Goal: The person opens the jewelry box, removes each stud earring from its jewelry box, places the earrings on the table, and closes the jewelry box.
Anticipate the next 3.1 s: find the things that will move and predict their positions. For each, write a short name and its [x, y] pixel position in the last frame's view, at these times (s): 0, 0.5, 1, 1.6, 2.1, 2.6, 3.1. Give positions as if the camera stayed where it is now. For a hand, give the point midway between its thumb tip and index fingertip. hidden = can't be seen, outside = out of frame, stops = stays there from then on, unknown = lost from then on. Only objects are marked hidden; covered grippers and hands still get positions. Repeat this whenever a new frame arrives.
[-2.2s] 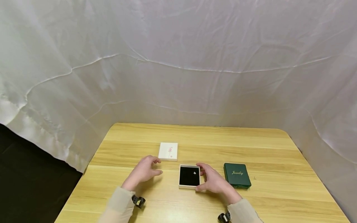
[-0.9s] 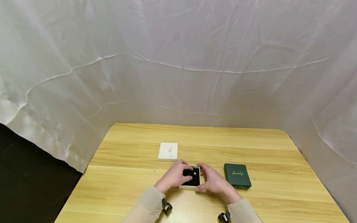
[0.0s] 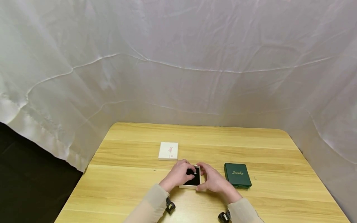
small silver stud earring: [195, 173] [195, 174] [194, 174] [193, 174] [185, 171] [166, 165] [150, 166]
left hand: [196, 175] [195, 174] [195, 175] [194, 175] [186, 171] [167, 165] [151, 165]

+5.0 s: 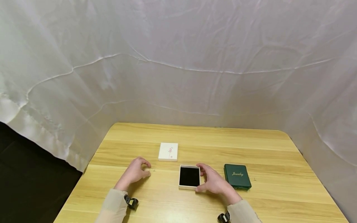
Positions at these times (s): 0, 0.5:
left hand: [152, 170] [153, 157]

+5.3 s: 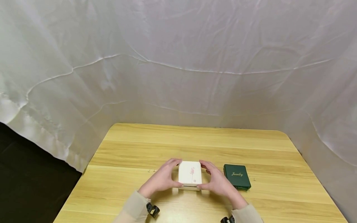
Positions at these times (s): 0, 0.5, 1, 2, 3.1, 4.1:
white box lid with pink flamingo print: [190, 173] [190, 175] [189, 175] [190, 177] [183, 175] [170, 171]
white jewelry box base with black insert: [190, 188] [190, 188] [190, 188] [189, 189] [183, 188] [169, 183]
left hand: [183, 172] [183, 175] [183, 176] [183, 177] [177, 175] [163, 171]
right hand: [199, 173] [199, 175] [199, 175] [198, 177] [191, 176] [178, 171]

